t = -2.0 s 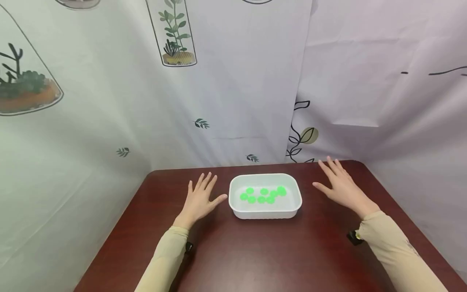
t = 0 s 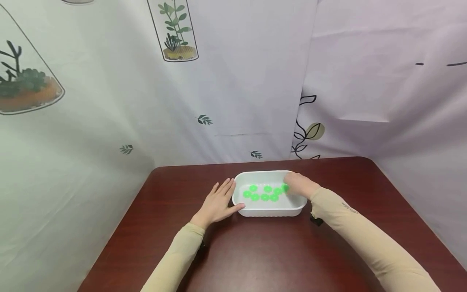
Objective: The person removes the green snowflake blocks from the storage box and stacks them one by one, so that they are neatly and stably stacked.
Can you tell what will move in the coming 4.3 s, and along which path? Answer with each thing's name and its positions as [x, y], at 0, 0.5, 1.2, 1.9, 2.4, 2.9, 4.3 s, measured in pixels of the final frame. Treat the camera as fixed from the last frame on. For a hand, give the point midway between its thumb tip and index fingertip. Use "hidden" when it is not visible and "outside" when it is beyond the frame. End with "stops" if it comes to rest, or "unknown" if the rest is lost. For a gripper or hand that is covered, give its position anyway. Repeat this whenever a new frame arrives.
green snowflake block: [285, 187] [284, 189] [281, 189] [278, 190] [271, 180] [281, 171] [317, 186]
right hand: [287, 192] [285, 195] [279, 199] [276, 195] [268, 181] [281, 172] [316, 186]

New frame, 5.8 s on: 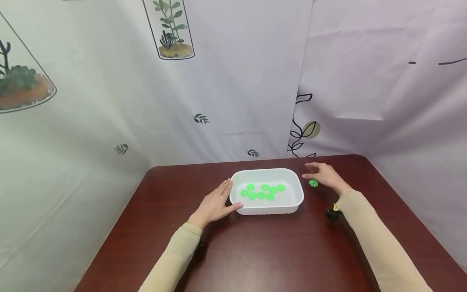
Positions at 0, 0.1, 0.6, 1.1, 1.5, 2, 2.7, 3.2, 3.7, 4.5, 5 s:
green snowflake block: [280, 188] [280, 188] [280, 188] [280, 188] [280, 188] [280, 188] [278, 188] [276, 191] [275, 191] [286, 172] [312, 163]
right hand: [304, 171] [300, 168] [279, 166] [278, 180] [277, 185] [278, 193] [277, 192] [276, 194] [275, 190] [286, 169] [313, 160]

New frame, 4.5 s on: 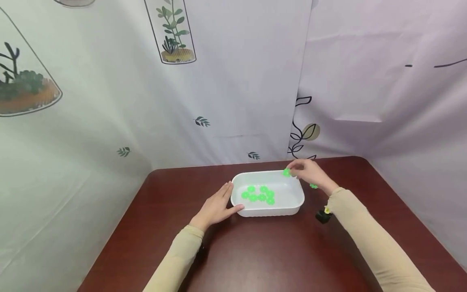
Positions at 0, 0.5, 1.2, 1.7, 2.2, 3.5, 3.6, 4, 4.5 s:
green snowflake block: [287, 173] [312, 164] [314, 175] [314, 180] stops
right hand: [287, 171] [313, 162] [315, 173] [315, 178] [315, 179] [315, 178] [315, 178] [312, 167] [284, 157]

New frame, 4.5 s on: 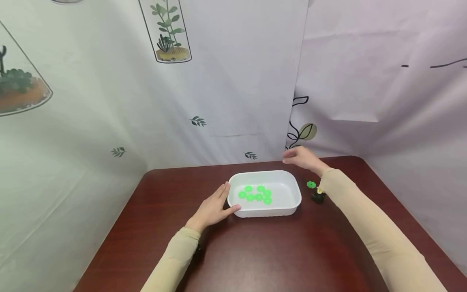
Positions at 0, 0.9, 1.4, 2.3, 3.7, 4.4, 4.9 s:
green snowflake block: [261, 189] [261, 189] [261, 189] [260, 194] [247, 168] [285, 149] [308, 154]
right hand: [281, 159] [255, 184] [259, 192] [260, 196] [244, 166] [285, 146] [309, 152]

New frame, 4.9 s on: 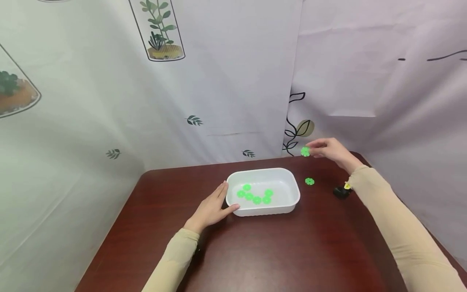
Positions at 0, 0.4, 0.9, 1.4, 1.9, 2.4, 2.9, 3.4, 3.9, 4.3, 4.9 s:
green snowflake block: [305, 152] [309, 162] [311, 173] [310, 179] stops
right hand: [306, 149] [310, 161] [312, 172] [311, 176] [311, 178] [312, 177] [311, 178] [311, 178] [310, 178] [311, 174] [290, 159]

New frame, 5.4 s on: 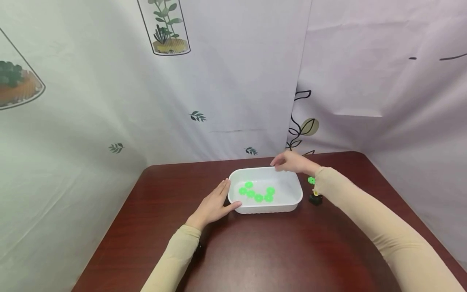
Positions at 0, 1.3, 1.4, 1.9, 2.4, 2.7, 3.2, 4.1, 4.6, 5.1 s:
green snowflake block: [271, 191] [271, 191] [271, 191] [271, 192] [270, 192] [270, 190] [268, 178] [295, 165] [309, 170] [312, 175]
right hand: [272, 168] [268, 191] [268, 192] [269, 194] [269, 194] [268, 189] [266, 176] [295, 162] [309, 167] [312, 172]

